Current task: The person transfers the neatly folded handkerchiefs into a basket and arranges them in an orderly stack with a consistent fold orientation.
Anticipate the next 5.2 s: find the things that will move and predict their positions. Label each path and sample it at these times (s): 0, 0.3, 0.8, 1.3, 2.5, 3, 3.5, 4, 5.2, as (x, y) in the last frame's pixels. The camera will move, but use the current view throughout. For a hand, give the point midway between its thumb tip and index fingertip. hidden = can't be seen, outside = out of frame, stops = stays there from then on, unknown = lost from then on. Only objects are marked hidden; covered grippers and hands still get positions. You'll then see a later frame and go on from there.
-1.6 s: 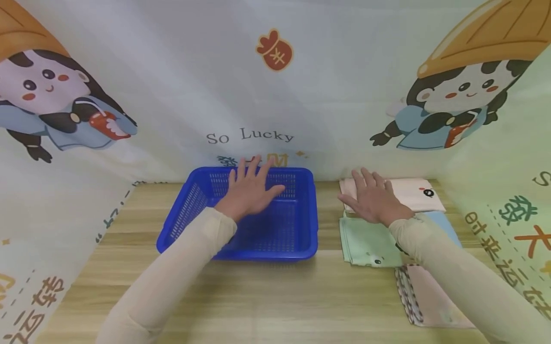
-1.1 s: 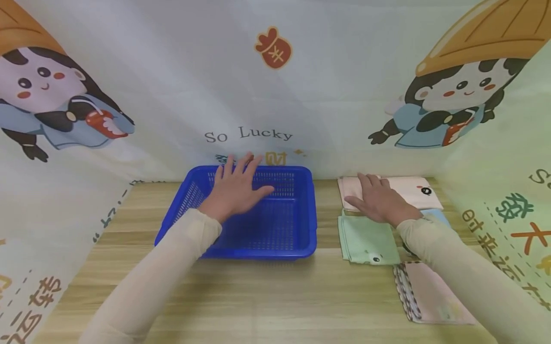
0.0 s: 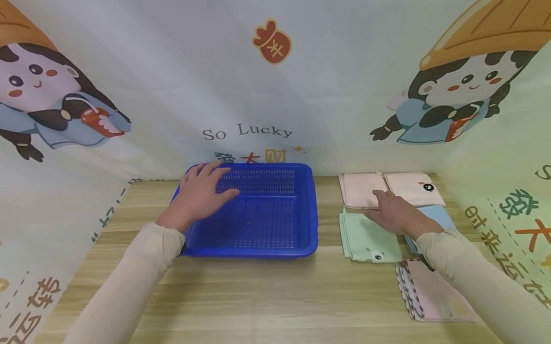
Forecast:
folded mint green handkerchief: (369, 238) (369, 238) (369, 238) (369, 238) (369, 238) (367, 238) (367, 236) (365, 234) (362, 223)
left hand: (230, 178) (223, 177) (208, 181) (200, 190) (182, 201) stops
right hand: (356, 199) (357, 206) (363, 216) (366, 230) (369, 229) (372, 229) (370, 232) (364, 225) (361, 209)

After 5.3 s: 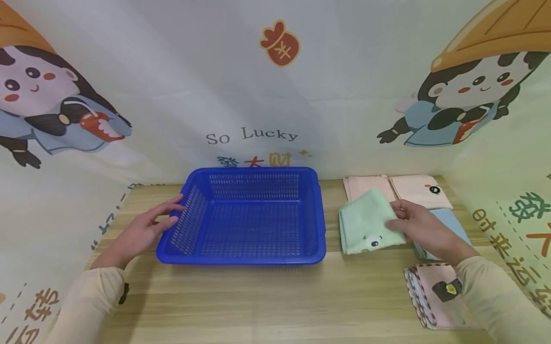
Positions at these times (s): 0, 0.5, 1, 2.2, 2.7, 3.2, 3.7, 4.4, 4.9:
folded mint green handkerchief: (370, 223) (373, 208) (375, 194) (337, 176) (317, 175) (308, 175) (301, 173) (282, 172) (272, 170)
right hand: (369, 210) (374, 199) (374, 186) (341, 167) (321, 164) (311, 165) (303, 161) (287, 160) (278, 158)

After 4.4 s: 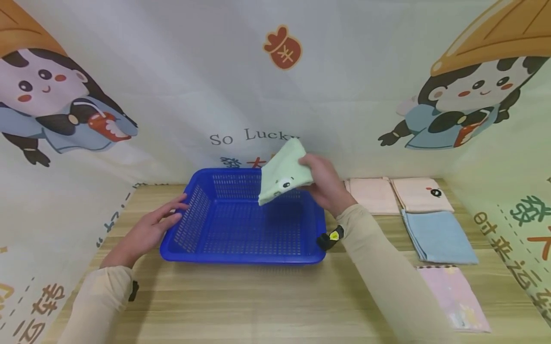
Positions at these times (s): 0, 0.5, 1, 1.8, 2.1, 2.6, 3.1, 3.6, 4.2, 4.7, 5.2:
folded mint green handkerchief: (284, 173) (274, 171) (263, 174) (254, 181) (253, 185) (251, 192) (252, 197) (254, 200) (256, 205) (256, 209) (256, 209)
right hand: (289, 161) (280, 159) (268, 163) (259, 173) (258, 175) (257, 182) (257, 188) (259, 192) (260, 194) (260, 200) (262, 201)

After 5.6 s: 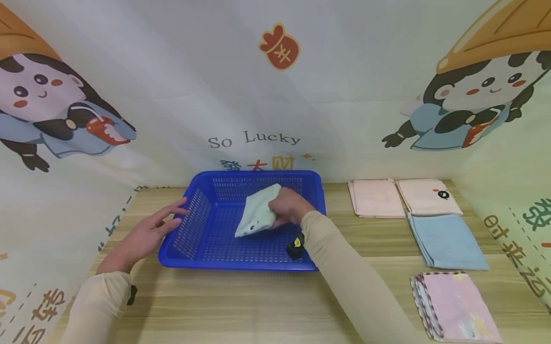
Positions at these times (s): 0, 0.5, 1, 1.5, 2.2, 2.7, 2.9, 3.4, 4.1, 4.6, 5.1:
right hand: (265, 205) (269, 210) (270, 208) (271, 202) (263, 192) (256, 189) (255, 186) (262, 183) (271, 184) (282, 185) (291, 186)

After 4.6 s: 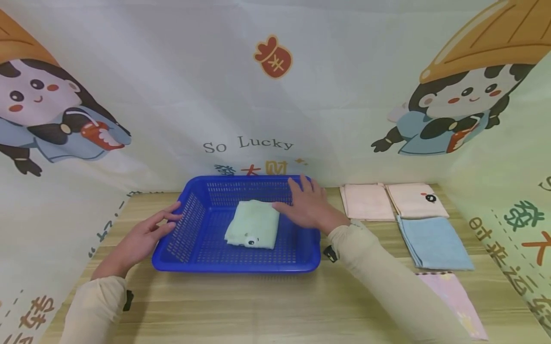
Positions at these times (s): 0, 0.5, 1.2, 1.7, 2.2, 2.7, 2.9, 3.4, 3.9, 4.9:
right hand: (276, 188) (285, 189) (300, 186) (309, 185) (318, 186) (328, 188) (334, 187) (341, 189) (348, 192) (349, 204)

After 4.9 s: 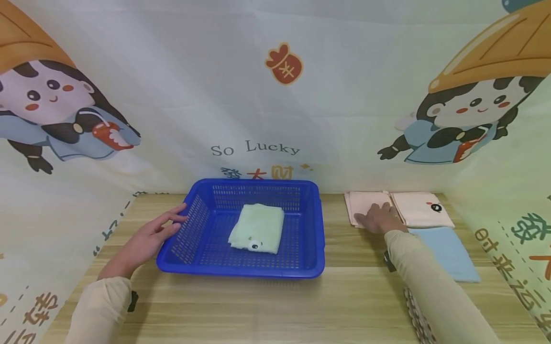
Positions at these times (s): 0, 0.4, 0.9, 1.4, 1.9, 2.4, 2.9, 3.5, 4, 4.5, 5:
folded plain pale pink handkerchief: (369, 209) (367, 210) (365, 211) (361, 212) (362, 213) (363, 214) (361, 213) (359, 212) (357, 209) (357, 208) (357, 203)
right hand: (353, 210) (350, 212) (353, 212) (356, 214) (358, 211) (362, 213) (362, 208) (357, 203) (356, 201) (354, 199) (357, 192)

